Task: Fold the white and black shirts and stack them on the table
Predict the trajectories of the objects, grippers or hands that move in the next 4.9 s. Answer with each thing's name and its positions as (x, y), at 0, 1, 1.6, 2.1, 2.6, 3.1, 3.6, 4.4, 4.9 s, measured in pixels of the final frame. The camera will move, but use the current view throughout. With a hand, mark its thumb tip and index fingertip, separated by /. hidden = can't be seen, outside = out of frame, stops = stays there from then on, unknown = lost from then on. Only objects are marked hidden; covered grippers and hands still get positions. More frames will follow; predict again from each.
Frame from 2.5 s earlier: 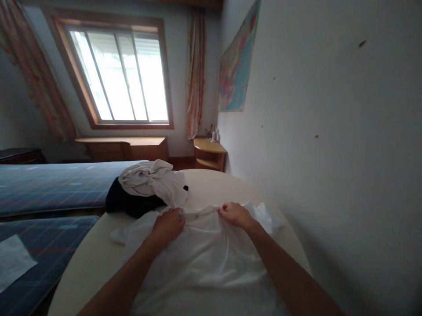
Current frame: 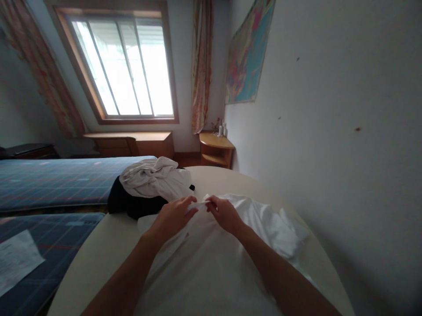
white T-shirt: (211, 262) (204, 269) (211, 262) (217, 257) (218, 254) (219, 256) (218, 257) stops
left hand: (195, 208)/(195, 204) (180, 219)/(182, 211) (190, 221)/(193, 209) (198, 207)/(198, 199) (216, 224)/(216, 209) (218, 220)/(220, 208) (221, 223)/(222, 213) (221, 222)/(219, 215) (223, 225)/(224, 213)
right hand: (207, 204)/(203, 204) (189, 255)/(184, 226) (219, 214)/(217, 204) (248, 204)/(244, 195) (262, 203)/(261, 201) (249, 210)/(243, 202) (277, 204)/(276, 205) (281, 205)/(283, 208) (277, 200)/(276, 194)

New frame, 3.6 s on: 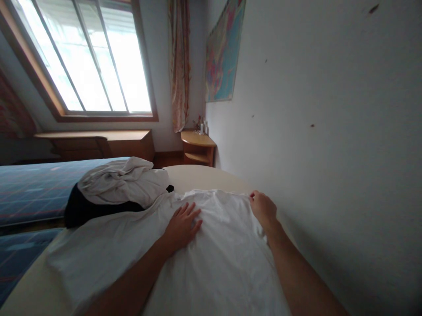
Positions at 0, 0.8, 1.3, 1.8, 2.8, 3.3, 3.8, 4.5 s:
left hand: (199, 221)/(201, 211) (200, 220)/(198, 213) (202, 223)/(204, 210) (205, 229)/(208, 212) stops
right hand: (252, 196)/(252, 197) (255, 197)/(257, 199) (251, 193)/(251, 187) (241, 223)/(244, 218) (242, 212)/(244, 213) (230, 199)/(228, 198) (228, 226)/(229, 225) (224, 233)/(222, 231)

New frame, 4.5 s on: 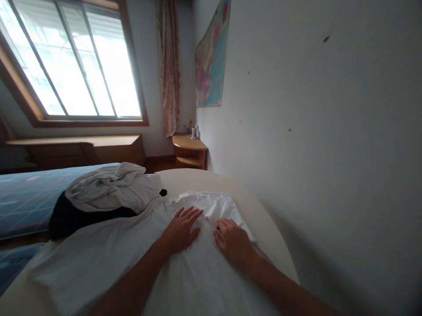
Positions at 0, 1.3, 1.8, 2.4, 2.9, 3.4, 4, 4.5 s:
left hand: (198, 229)/(204, 212) (194, 221)/(202, 214) (199, 225)/(204, 223) (194, 220)/(200, 213) (196, 222)/(204, 219) (198, 221)/(202, 218) (199, 224)/(205, 215) (192, 220)/(197, 208)
right hand: (217, 232)/(215, 230) (258, 237)/(260, 238) (252, 229)/(248, 230) (209, 233)/(214, 213) (221, 249)/(216, 239) (228, 244)/(225, 240) (209, 222)/(212, 210) (212, 202)/(217, 193)

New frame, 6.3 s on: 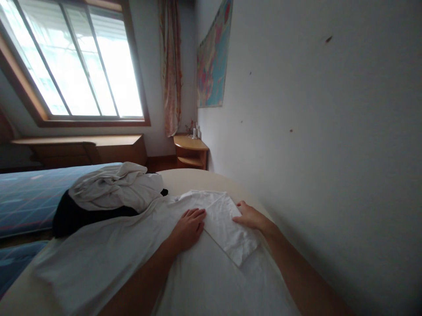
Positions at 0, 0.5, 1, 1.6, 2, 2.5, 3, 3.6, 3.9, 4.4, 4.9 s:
white T-shirt: (189, 262) (188, 263) (184, 263) (184, 263) (181, 263) (178, 262) (174, 262) (174, 262) (176, 262) (186, 256) (197, 247)
left hand: (203, 223)/(209, 215) (204, 224)/(212, 221) (205, 219)/(213, 208) (210, 224)/(218, 215) (206, 218)/(211, 212) (196, 211)/(198, 213) (187, 209)/(191, 207) (186, 213)/(189, 209) (186, 212)/(190, 209) (200, 206)/(204, 203) (204, 195)/(208, 191)
right hand: (235, 219)/(236, 206) (242, 227)/(241, 215) (227, 252)/(213, 230) (228, 253)/(227, 251) (218, 269)/(212, 268) (212, 272)/(207, 263) (200, 309)/(186, 275) (190, 257)/(191, 231) (184, 249)/(191, 222) (200, 236)/(208, 213) (215, 223)/(220, 204)

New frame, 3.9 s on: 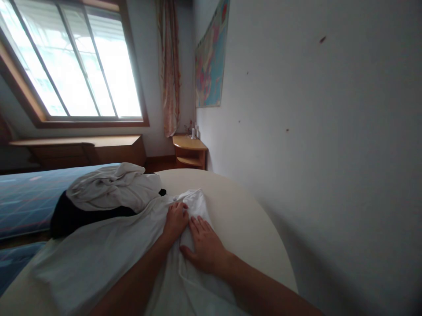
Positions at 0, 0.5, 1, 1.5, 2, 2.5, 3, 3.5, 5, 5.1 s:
white T-shirt: (173, 261) (183, 255) (194, 246) (190, 243) (191, 242) (194, 251) (189, 240) (187, 243) (196, 239) (198, 240)
left hand: (183, 211)/(187, 209) (198, 205)/(202, 203) (201, 195)/(205, 191) (170, 192)/(173, 193) (192, 203)/(193, 196) (206, 218)/(204, 206) (162, 200)/(161, 197) (137, 216)/(141, 211) (201, 217)/(200, 204) (206, 223)/(204, 209)
right hand: (181, 248)/(189, 221) (197, 235)/(205, 212) (212, 222)/(217, 203) (211, 221)/(216, 203) (211, 217)/(215, 200) (210, 213)/(213, 201) (203, 210)/(208, 198) (203, 210)/(208, 198) (211, 198)/(210, 196) (215, 202)/(215, 204)

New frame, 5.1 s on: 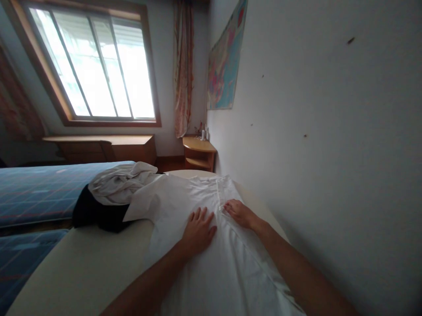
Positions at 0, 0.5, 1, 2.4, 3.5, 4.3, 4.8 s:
white T-shirt: (206, 243) (211, 249) (210, 250) (204, 240) (203, 253) (200, 243) (198, 242)
left hand: (215, 226)/(213, 212) (214, 228)/(213, 213) (213, 228)/(214, 212) (202, 215)/(203, 203) (207, 220)/(213, 221) (236, 299)/(250, 270) outside/(260, 301)
right hand: (225, 206)/(224, 208) (246, 232)/(246, 231) (240, 262)/(229, 239) (206, 218)/(208, 204) outside/(232, 309) (230, 227)/(222, 218) (221, 217)/(214, 208)

